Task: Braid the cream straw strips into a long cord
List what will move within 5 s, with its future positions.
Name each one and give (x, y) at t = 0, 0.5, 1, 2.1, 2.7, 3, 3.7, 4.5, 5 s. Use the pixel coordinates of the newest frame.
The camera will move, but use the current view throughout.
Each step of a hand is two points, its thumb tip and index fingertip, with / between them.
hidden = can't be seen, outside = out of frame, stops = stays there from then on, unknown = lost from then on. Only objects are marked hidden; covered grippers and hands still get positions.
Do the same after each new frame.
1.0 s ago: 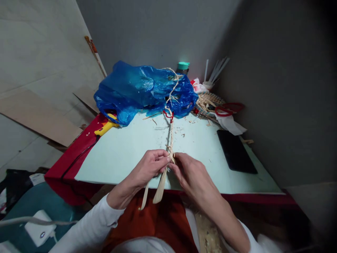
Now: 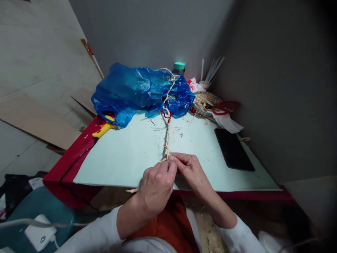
left hand: (167, 170)/(172, 170) (163, 157)/(166, 162) (172, 159)/(169, 168) (169, 159)/(176, 156) (169, 162)/(175, 156) (165, 162)/(169, 151) (169, 159)/(170, 159) (169, 161)/(172, 167) (167, 161)/(168, 164)
right hand: (171, 156)/(172, 169) (169, 159)/(166, 168) (175, 164)/(173, 171) (164, 161)/(164, 170) (172, 161)/(170, 172) (169, 157)/(168, 169) (169, 159)/(164, 167) (173, 170)/(167, 173) (167, 160)/(163, 164)

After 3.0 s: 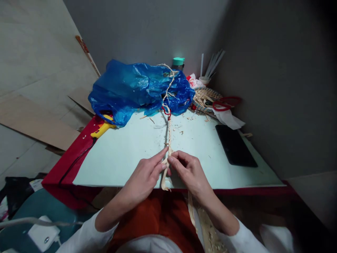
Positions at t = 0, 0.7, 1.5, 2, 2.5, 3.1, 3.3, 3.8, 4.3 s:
left hand: (166, 160)/(170, 149) (170, 158)/(171, 157) (170, 159)/(174, 165) (168, 159)/(169, 162) (161, 161)/(161, 167) (167, 162)/(167, 168) (175, 157)/(176, 163) (176, 161)/(174, 168) (175, 161)/(170, 165)
right hand: (170, 155)/(169, 168) (170, 157)/(165, 166) (174, 169)/(168, 171) (168, 159)/(164, 163) (166, 161)/(171, 176) (170, 160)/(172, 176) (172, 162)/(170, 172) (172, 168)/(172, 171) (175, 167)/(179, 174)

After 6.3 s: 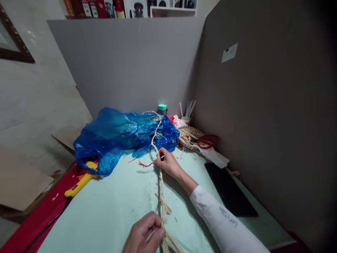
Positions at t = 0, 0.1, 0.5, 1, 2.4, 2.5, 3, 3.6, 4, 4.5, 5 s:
braided cream straw cord: (160, 170) (160, 172) (163, 180) (163, 171) (157, 171) (158, 172) (160, 175) (169, 153) (173, 144) (185, 134) (183, 134)
red string: (151, 164) (151, 166) (155, 174) (159, 173) (155, 161) (156, 162) (156, 188) (183, 166) (181, 167) (163, 152) (163, 155)
right hand: (156, 162)/(159, 158) (157, 162)/(159, 158) (161, 167)/(160, 161) (162, 161)/(160, 157) (156, 158)/(153, 161) (154, 161)/(153, 163) (161, 170)/(158, 164) (172, 151)/(172, 149) (171, 152)/(168, 148) (166, 149)/(167, 154) (167, 149)/(168, 155)

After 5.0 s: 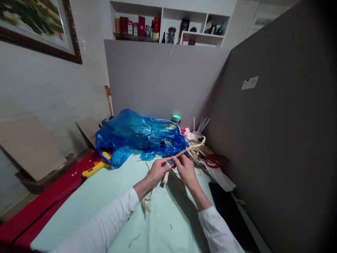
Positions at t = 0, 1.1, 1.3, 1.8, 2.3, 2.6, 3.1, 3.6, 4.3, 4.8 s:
braided cream straw cord: (193, 147) (181, 144) (177, 139) (172, 135) (172, 141) (174, 139) (177, 145) (181, 150) (168, 142) (164, 140)
red string: (171, 162) (171, 167) (164, 164) (166, 165) (166, 164) (164, 160) (164, 165) (166, 162) (163, 163) (162, 160)
left hand: (173, 167)/(175, 159) (167, 170)/(170, 172) (166, 168)/(168, 170) (168, 166)/(170, 169) (165, 162)/(166, 169) (165, 162)/(165, 169) (168, 172)/(167, 168) (165, 166)/(163, 173) (161, 166)/(158, 171) (162, 161)/(160, 170)
right hand: (175, 157)/(175, 163) (166, 158)/(165, 158) (159, 156)/(163, 159) (161, 153)/(165, 157) (162, 155)/(162, 161) (167, 160)/(166, 165) (168, 168)/(163, 171) (166, 168)/(164, 174) (166, 180)/(167, 187) (160, 170)/(159, 175)

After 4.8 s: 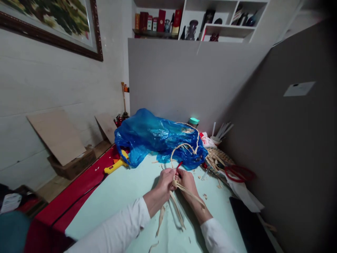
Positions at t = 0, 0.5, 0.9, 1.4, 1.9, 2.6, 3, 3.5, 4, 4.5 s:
braided cream straw cord: (182, 145) (200, 155) (208, 159) (206, 158) (201, 154) (202, 160) (200, 149) (195, 153) (197, 156) (197, 156)
red string: (179, 167) (175, 169) (182, 171) (179, 166) (186, 174) (183, 173) (182, 171) (182, 172) (184, 182) (184, 182)
left hand: (180, 168)/(176, 177) (178, 178)/(183, 178) (178, 184)/(187, 183) (180, 173)/(181, 170) (186, 175)/(183, 176) (187, 180)/(184, 182) (186, 183)/(186, 185) (188, 182)/(187, 184) (190, 194)/(187, 179) (184, 198)/(185, 177)
right hand: (176, 176)/(174, 181) (178, 168)/(176, 175) (185, 172)/(183, 177) (182, 172)/(178, 175) (187, 177)/(188, 181) (193, 170)/(194, 163) (201, 144)/(203, 138) unknown

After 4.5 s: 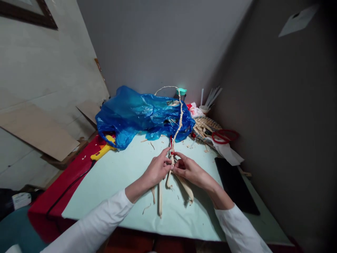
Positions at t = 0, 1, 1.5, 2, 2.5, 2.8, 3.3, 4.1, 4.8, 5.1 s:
braided cream straw cord: (180, 125) (178, 122) (165, 115) stops
bunch of loose straw strips: hidden hidden hidden hidden (164, 115) (164, 115) (165, 115) (165, 114) (157, 119) (162, 119)
left hand: (172, 166)/(173, 148) (162, 114)/(167, 112) (160, 111)/(163, 112) (157, 105)/(160, 104) (156, 108)/(159, 107) (155, 109)/(158, 107) (154, 108)/(157, 107) (154, 119)/(157, 109) (141, 111)/(150, 112) (154, 118)/(156, 112)
right hand: (171, 167)/(170, 154) (175, 155)/(173, 161) (189, 118)/(185, 120) (175, 118)/(172, 119) (170, 119)/(169, 120) (169, 118)/(169, 118) (164, 116)/(159, 115) (172, 114)/(166, 109) (168, 114)/(165, 117) (167, 115)/(167, 117)

